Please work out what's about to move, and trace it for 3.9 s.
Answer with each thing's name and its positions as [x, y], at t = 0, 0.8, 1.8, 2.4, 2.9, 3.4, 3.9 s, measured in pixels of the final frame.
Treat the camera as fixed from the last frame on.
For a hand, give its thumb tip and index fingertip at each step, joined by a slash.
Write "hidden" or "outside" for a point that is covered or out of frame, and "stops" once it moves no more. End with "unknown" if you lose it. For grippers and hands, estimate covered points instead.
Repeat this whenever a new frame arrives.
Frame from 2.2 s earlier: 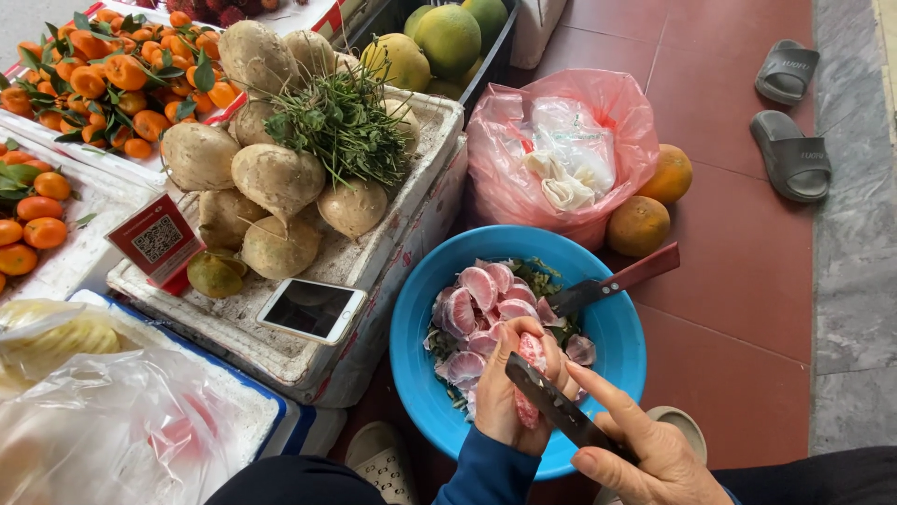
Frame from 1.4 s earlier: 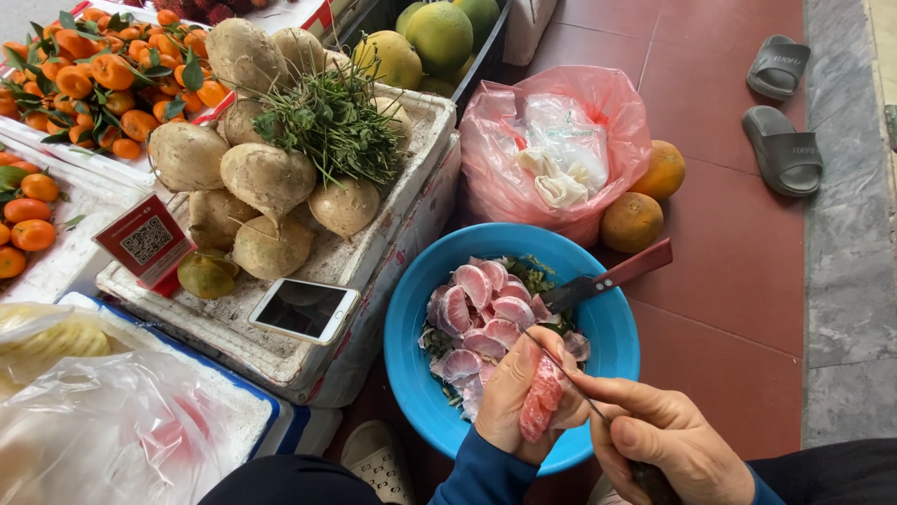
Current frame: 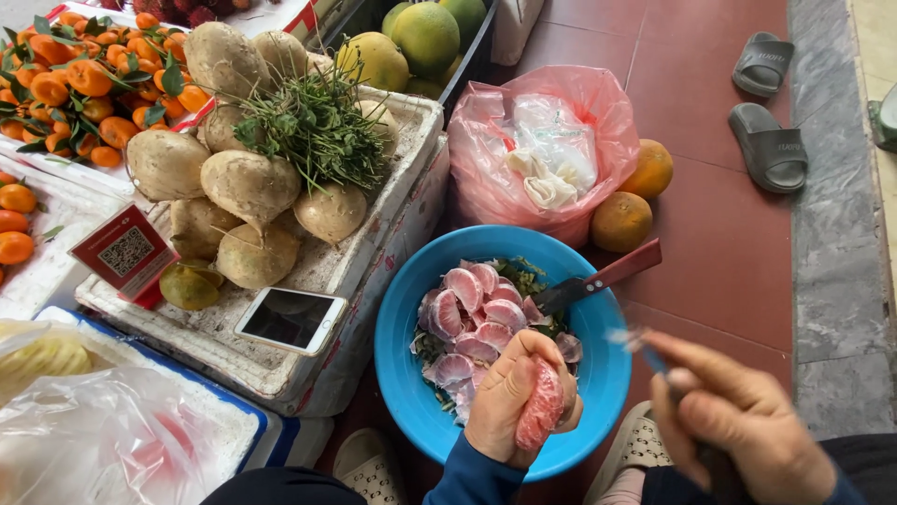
dark knife with brown handle: [687, 414] [585, 445] [587, 442] [581, 427] [615, 425] [625, 437] [605, 424]
peeled pink pomelo segment: [541, 403] [529, 399] [532, 403] [543, 430] [558, 419] stops
left hand: [527, 360]/[555, 363] [516, 362]/[539, 357] [525, 369]/[547, 356] [560, 380]/[563, 373] [565, 388]/[569, 376] [563, 395]/[577, 358] [572, 379]/[568, 371]
right hand: [678, 410]/[634, 334] [602, 480]/[577, 381] [609, 478]/[578, 384] [590, 463]/[567, 390] [634, 441]/[591, 388] [657, 458]/[591, 383] [620, 453]/[589, 385]

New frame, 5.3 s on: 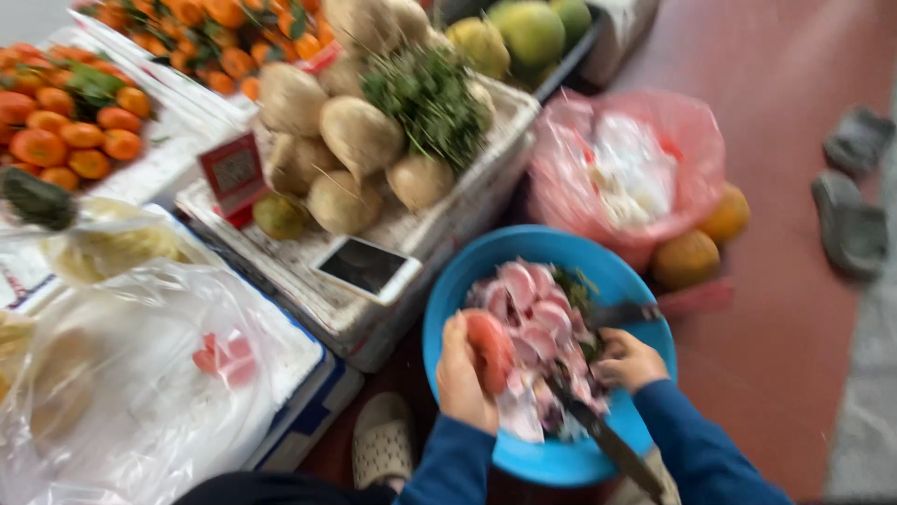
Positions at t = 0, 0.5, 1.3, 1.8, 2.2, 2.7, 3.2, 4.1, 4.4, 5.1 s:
dark knife with brown handle: [597, 429] [597, 429] [597, 429] [597, 429] [597, 429] [620, 436] [660, 451] [639, 445] [591, 432] [592, 422]
peeled pink pomelo segment: [489, 351] [490, 350] [180, 375] [200, 384] [202, 392] stops
right hand: [611, 363]/[603, 348] [497, 343]/[493, 322] [188, 371]/[195, 361] [174, 381]/[197, 366] [545, 340]/[544, 291] [622, 449]/[607, 397] [641, 397]/[643, 370] [630, 396]/[604, 354] [590, 438]/[585, 382] [584, 427]/[591, 363]

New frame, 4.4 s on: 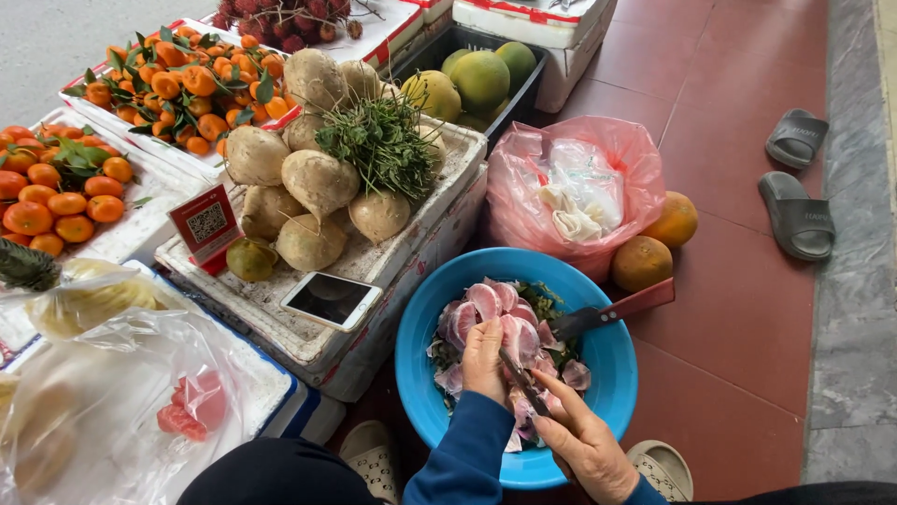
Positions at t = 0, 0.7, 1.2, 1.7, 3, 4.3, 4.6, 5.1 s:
dark knife with brown handle: [542, 412] [541, 402] [553, 383] [553, 381] [605, 354] [570, 428] stops
pink pomelo segment: [513, 345] [518, 345] [528, 343] [522, 330] [545, 379] [530, 343] [528, 343] [516, 343]
left hand: [494, 321]/[501, 330] [504, 326]/[507, 323] [519, 327]/[521, 335] [506, 311]/[510, 312] [563, 349]/[564, 365] [514, 316]/[521, 327] [507, 317]/[519, 326] [492, 311]/[505, 337]
right hand: [540, 417]/[537, 369] [533, 407]/[540, 350] [545, 395]/[563, 330] [547, 396]/[567, 329] [611, 326]/[564, 316] [535, 365]/[536, 371] stops

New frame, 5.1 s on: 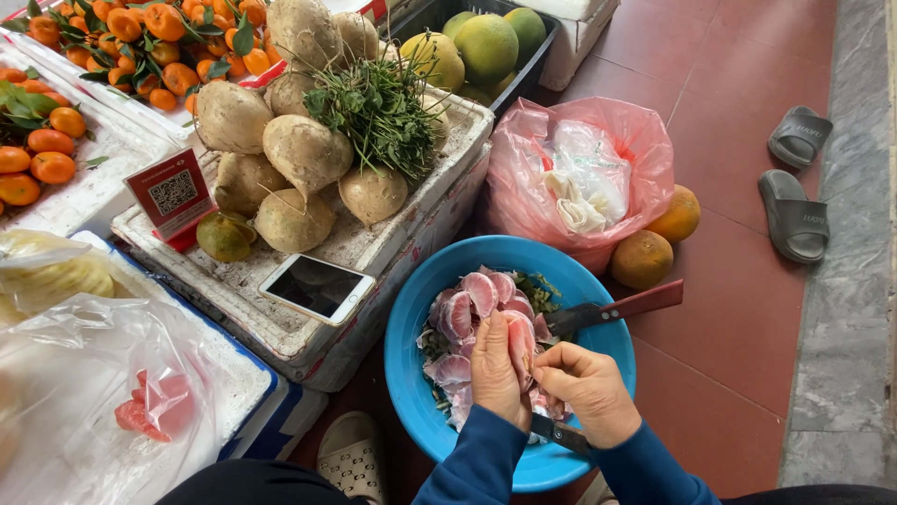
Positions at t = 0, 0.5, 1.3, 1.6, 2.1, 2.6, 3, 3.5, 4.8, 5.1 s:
pink pomelo segment: [520, 346] [522, 347] [552, 341] [556, 346] [558, 346] [556, 351] [543, 347] [544, 345] [551, 350] [540, 355]
left hand: [497, 312]/[509, 341] [495, 313]/[505, 336] [560, 372]/[553, 312] [562, 379]/[555, 324] [561, 374]/[563, 330] [552, 332]/[568, 331] [522, 327]/[542, 317] [518, 325]/[537, 317] [553, 369]/[547, 353] [529, 320]/[531, 340]
right hand: [534, 371]/[535, 371] [536, 377]/[532, 377] [566, 368]/[562, 370] [573, 370]/[567, 373] [579, 346]/[567, 341] [573, 345]/[570, 356] [571, 353]/[554, 365] [550, 374]/[548, 377] [571, 369]/[572, 358] [543, 382]/[545, 384]

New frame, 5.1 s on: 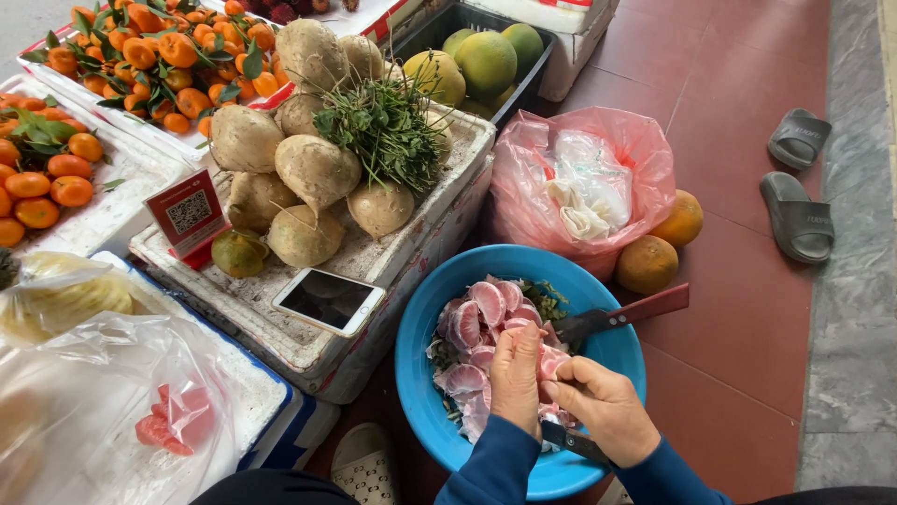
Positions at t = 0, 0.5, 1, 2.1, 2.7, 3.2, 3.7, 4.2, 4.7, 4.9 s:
pink pomelo segment: [544, 359] [554, 362] [535, 353] [555, 353] [558, 357] [555, 365] [523, 350] [528, 356] [516, 351] [513, 348]
left hand: [532, 325]/[535, 344] [549, 328]/[545, 342] [535, 328]/[529, 323] [544, 334]/[550, 337] [543, 337]/[562, 338] [543, 336]/[558, 347] [512, 323]/[520, 328] [529, 329]/[530, 340] [499, 314]/[523, 322] [492, 318]/[521, 319]
right hand: [547, 386]/[550, 388] [581, 341]/[589, 346] [575, 412]/[590, 365] [573, 343]/[569, 338] [577, 349]/[570, 345] [559, 344]/[566, 352] [534, 369]/[546, 349] [554, 369]/[559, 374] [561, 394]/[574, 366] [566, 374]/[571, 370]

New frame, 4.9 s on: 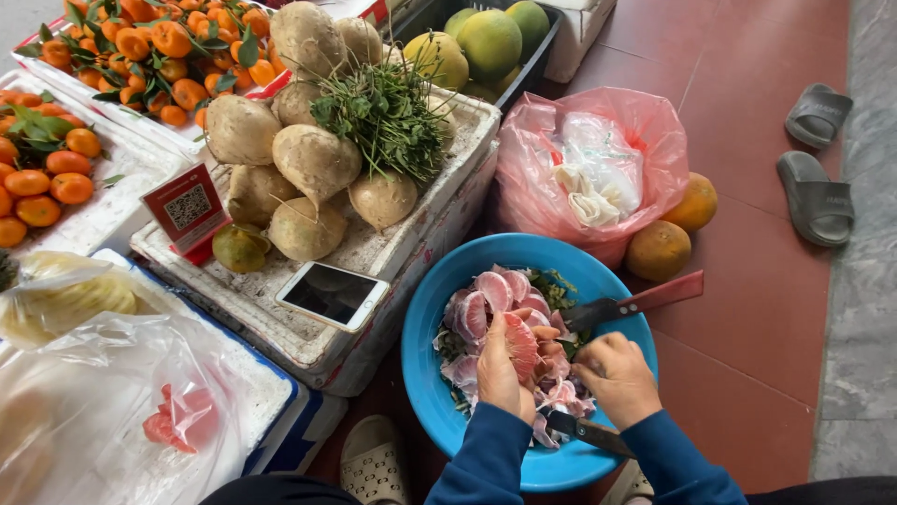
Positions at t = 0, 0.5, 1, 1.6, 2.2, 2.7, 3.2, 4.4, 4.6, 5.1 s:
pink pomelo segment: [520, 345] [531, 340] [540, 339] [558, 345] [562, 350] [549, 342] [551, 339] [545, 337] stops
left hand: [498, 314]/[528, 314] [504, 319]/[532, 301] [539, 327]/[530, 313] [554, 332]/[558, 317] [554, 335]/[563, 323] [544, 327]/[534, 317] [545, 326]/[538, 313] [538, 324]/[529, 312] [535, 323]/[530, 308] [524, 319]/[530, 308]
right hand: [575, 368]/[581, 364] [534, 337]/[535, 330] [552, 338]/[549, 333] [572, 346]/[569, 341] [582, 355]/[574, 351] [566, 351]/[576, 358] [564, 346]/[565, 342] [549, 353]/[550, 349] [562, 347]/[564, 350] [587, 338]/[580, 334]

